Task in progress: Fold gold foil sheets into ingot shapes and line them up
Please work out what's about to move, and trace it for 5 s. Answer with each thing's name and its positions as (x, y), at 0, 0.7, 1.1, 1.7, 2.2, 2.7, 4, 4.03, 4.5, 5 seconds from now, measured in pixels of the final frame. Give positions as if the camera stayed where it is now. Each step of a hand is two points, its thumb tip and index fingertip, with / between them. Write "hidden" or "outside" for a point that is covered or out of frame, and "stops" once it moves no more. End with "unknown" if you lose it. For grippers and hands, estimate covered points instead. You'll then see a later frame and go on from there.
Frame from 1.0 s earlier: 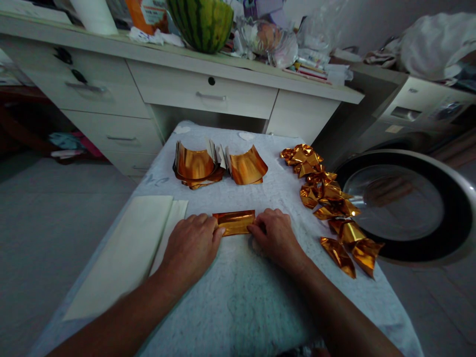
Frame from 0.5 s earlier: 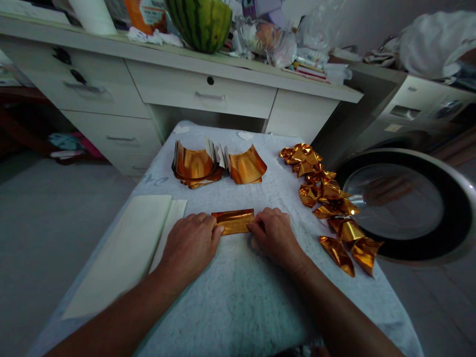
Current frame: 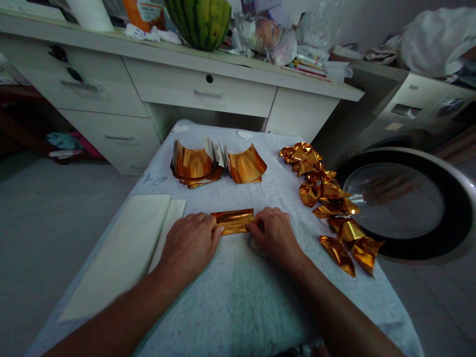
left hand: (220, 226)/(212, 233) (222, 235)/(234, 231) (221, 238)/(233, 233) (221, 239)/(231, 235) (206, 249)/(215, 246) (209, 249)/(222, 239) (209, 248)/(221, 238) (209, 248)/(222, 237) (207, 248)/(221, 238) (202, 248)/(210, 243)
right hand: (250, 223)/(254, 230) (250, 224)/(259, 230) (268, 216)/(266, 221) (247, 232)/(237, 231) (239, 244)/(232, 235) (230, 261)/(222, 234) (253, 229)/(249, 232) (250, 228)/(246, 233) (232, 228)/(236, 224) (231, 228)/(235, 222)

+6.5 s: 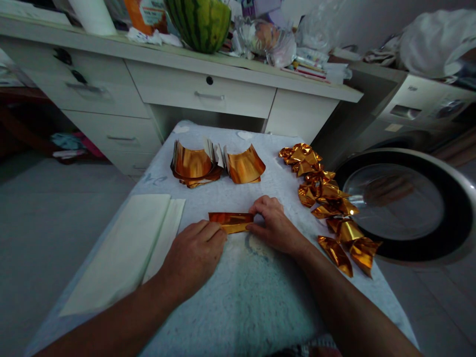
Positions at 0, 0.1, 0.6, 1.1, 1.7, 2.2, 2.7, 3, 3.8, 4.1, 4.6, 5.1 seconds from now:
gold foil sheet with white backing: (231, 222) (232, 224) (230, 221) (228, 229) (230, 221) (221, 217) (222, 210) (228, 223) (233, 229) (236, 229) (239, 228) (236, 223)
left hand: (222, 237)/(224, 241) (223, 236)/(225, 239) (218, 225)/(213, 201) (222, 219)/(218, 206) (209, 220)/(206, 208) (229, 232)/(226, 221) (209, 213)/(206, 217) (216, 216)/(209, 206) (217, 226)/(225, 222) (222, 232)/(239, 229) (225, 238)/(239, 228) (226, 240)/(240, 229)
right hand: (249, 225)/(249, 219) (249, 225)/(250, 222) (248, 221)/(252, 224) (248, 222)/(254, 222) (246, 214)/(250, 217) (235, 230)/(227, 220) (245, 215)/(254, 200) (245, 213)/(250, 215) (249, 221)/(248, 219) (250, 221)/(250, 218) (267, 238)/(250, 230) (250, 247)/(243, 246)

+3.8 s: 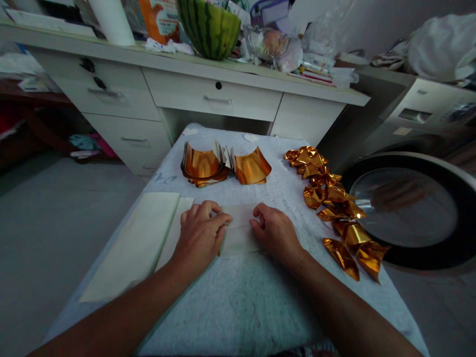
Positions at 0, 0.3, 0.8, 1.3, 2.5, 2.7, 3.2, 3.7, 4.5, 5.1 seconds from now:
left hand: (224, 224)/(231, 221) (229, 231)/(245, 229) (231, 237)/(245, 228) (232, 238)/(246, 229) (226, 224)/(229, 204) (225, 225)/(227, 203) (225, 226)/(217, 219) stops
right hand: (254, 221)/(254, 219) (256, 221)/(255, 219) (273, 238)/(256, 230) (255, 247)/(249, 245) (255, 223)/(254, 226) stops

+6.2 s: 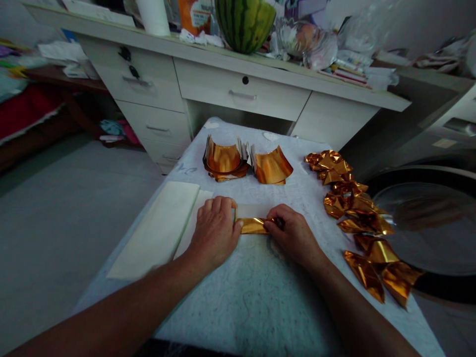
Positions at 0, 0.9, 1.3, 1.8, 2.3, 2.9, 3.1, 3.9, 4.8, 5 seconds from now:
left hand: (237, 221)/(236, 212) (237, 220)/(236, 214) (238, 221)/(241, 214) (245, 234)/(251, 235) (253, 255)/(258, 231) (247, 265)/(249, 233) (240, 267)/(241, 234) (237, 269)/(239, 236) (244, 251)/(250, 232) (250, 240)/(250, 234)
right hand: (267, 222)/(268, 226) (268, 223)/(267, 226) (268, 224)/(267, 219) (269, 223)/(268, 213) (268, 223)/(258, 224) (262, 225)/(254, 224) (256, 228)/(253, 218) (264, 228)/(264, 194) (272, 236)/(267, 224) (268, 238)/(262, 227)

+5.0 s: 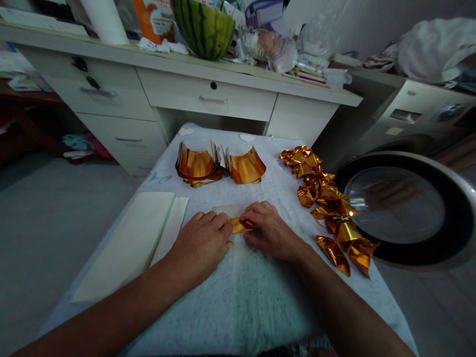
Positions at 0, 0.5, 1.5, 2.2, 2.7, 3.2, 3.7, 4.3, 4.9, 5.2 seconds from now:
left hand: (230, 240)/(230, 234) (216, 228)/(224, 230) (223, 226)/(230, 226) (232, 230)/(231, 235) (231, 231)/(233, 233) (234, 229)/(233, 236) (233, 227)/(232, 235) (232, 227)/(230, 234) (229, 227)/(229, 233) (230, 228)/(241, 225)
right hand: (247, 236)/(241, 226) (246, 231)/(241, 223) (247, 234)/(241, 234) (244, 229)/(244, 230) stops

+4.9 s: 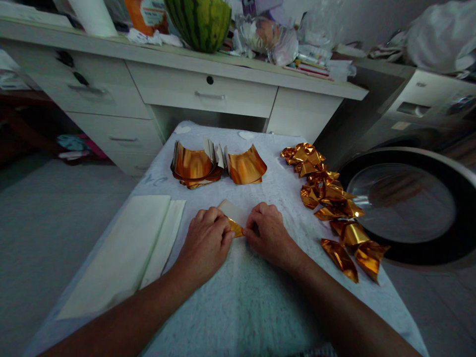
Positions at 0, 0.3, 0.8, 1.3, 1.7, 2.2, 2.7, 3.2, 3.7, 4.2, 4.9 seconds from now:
gold foil sheet with white backing: (236, 220) (238, 220) (239, 219) (240, 220) (240, 219) (241, 219) (240, 217) (234, 220) (229, 205) (239, 210) (245, 226)
left hand: (229, 231)/(228, 237) (230, 232)/(241, 229) (232, 232)/(242, 229) (230, 232)/(240, 228) (230, 233)/(240, 229) (231, 233)/(241, 229) (232, 232)/(242, 233) (219, 217)/(224, 200) (215, 211)/(209, 192) (225, 220)/(219, 199) (229, 233)/(241, 234)
right hand: (245, 230)/(248, 232) (247, 230)/(248, 225) (237, 228)/(247, 214) (248, 229)/(250, 206) (257, 230)/(254, 205) (247, 230)/(252, 203) (244, 228)/(253, 208) (244, 232)/(251, 205) (251, 218)/(258, 192) (253, 211)/(256, 201) (254, 215)/(253, 205)

